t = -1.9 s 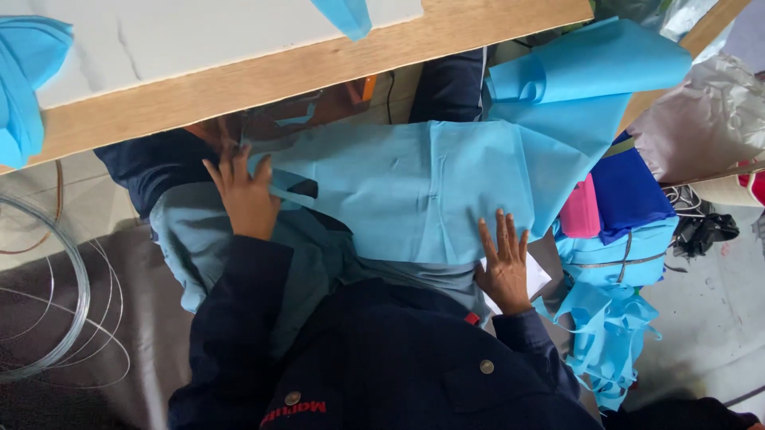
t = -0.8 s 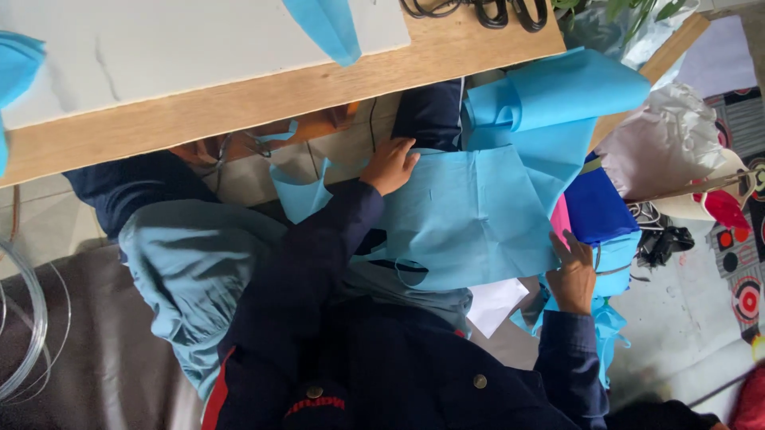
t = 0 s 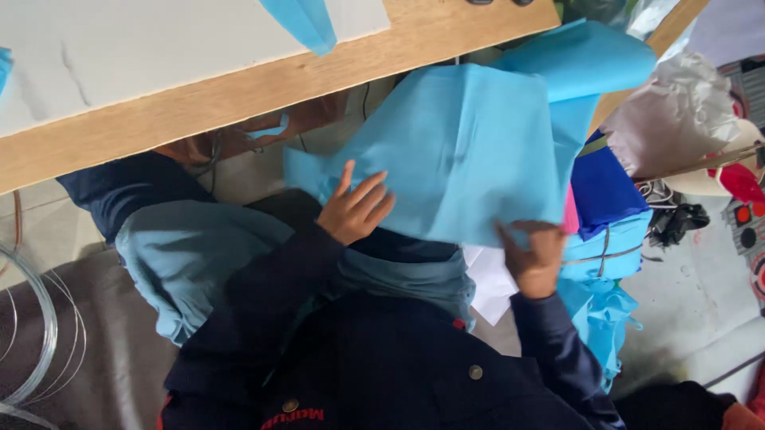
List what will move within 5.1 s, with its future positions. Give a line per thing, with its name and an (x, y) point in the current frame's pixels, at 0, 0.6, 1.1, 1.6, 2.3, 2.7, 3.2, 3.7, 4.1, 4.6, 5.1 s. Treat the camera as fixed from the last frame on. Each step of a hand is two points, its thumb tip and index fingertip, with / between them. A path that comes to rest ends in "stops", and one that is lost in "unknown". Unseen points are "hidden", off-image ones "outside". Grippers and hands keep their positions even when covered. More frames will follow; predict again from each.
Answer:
large light blue fabric sheet: (454, 155) (433, 181) (431, 182) (433, 180) (433, 176) (431, 175) stops
left hand: (390, 199)/(389, 198) (362, 212)/(357, 216) (358, 214)/(350, 219) (357, 220)/(350, 223) (358, 213)/(347, 224) (356, 213)/(338, 211) (353, 214)/(336, 209) (357, 214)/(338, 208) (354, 192)/(331, 185) (383, 244)/(379, 229) (364, 201)/(363, 192)
right hand: (508, 231)/(510, 223) (487, 240)/(481, 244) (484, 237)/(489, 243) (486, 240)/(492, 246) (485, 241)/(492, 247) (474, 240)/(482, 235) (356, 227)/(351, 223) (428, 234)/(419, 228) (462, 239)/(456, 232) (450, 236)/(445, 230) (453, 239)/(449, 235)

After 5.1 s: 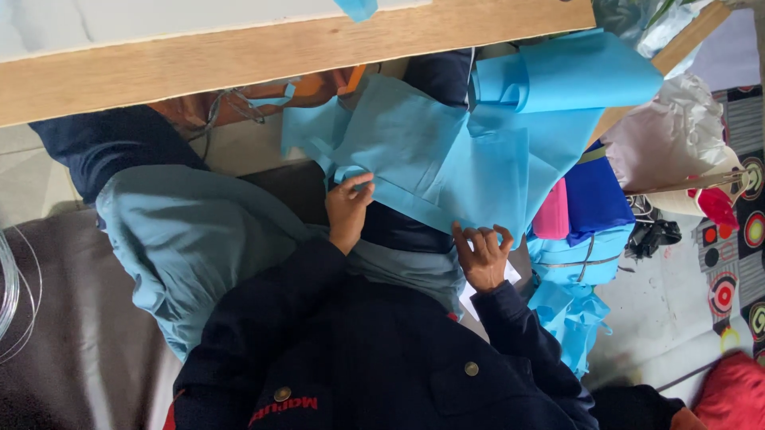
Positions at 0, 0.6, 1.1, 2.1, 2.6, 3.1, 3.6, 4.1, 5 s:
large light blue fabric sheet: (440, 161) (445, 166) (442, 156) (449, 163) (459, 161) (406, 163) (444, 155) (443, 156) (443, 149)
light blue leaf-shaped cutout: (357, 7) (357, 7) (357, 7) (357, 7) (357, 7) outside (375, 177) (379, 185) (375, 178)
left hand: (372, 185)/(371, 176) (369, 194)/(368, 180) (360, 195)/(363, 180) (359, 186)/(362, 176) (374, 185)/(361, 174) (366, 181)/(367, 174) (349, 175)/(370, 173) (366, 176)/(374, 182) (365, 172)/(348, 180)
right hand: (461, 232)/(457, 228) (422, 235)/(425, 222) (402, 207)/(396, 203) (456, 240)/(454, 233) (346, 66)/(374, 15) (355, 26)/(364, 24) (407, 207)/(407, 203) (398, 207)/(403, 200) (393, 194)/(401, 183)

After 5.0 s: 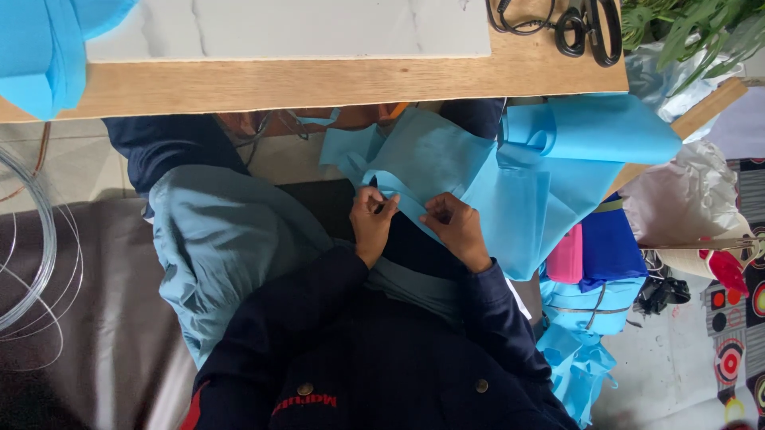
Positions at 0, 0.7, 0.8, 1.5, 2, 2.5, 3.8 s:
left hand: (395, 194)/(378, 199) (402, 200)/(395, 187) (403, 201)/(394, 187) (404, 203)/(396, 192) (415, 209)/(404, 193) stops
right hand: (420, 217)/(428, 208) (426, 214)/(434, 203) (426, 212)/(435, 202) (428, 217)/(436, 210) (427, 216)/(434, 213) (429, 231)/(429, 218) (444, 229)/(442, 235)

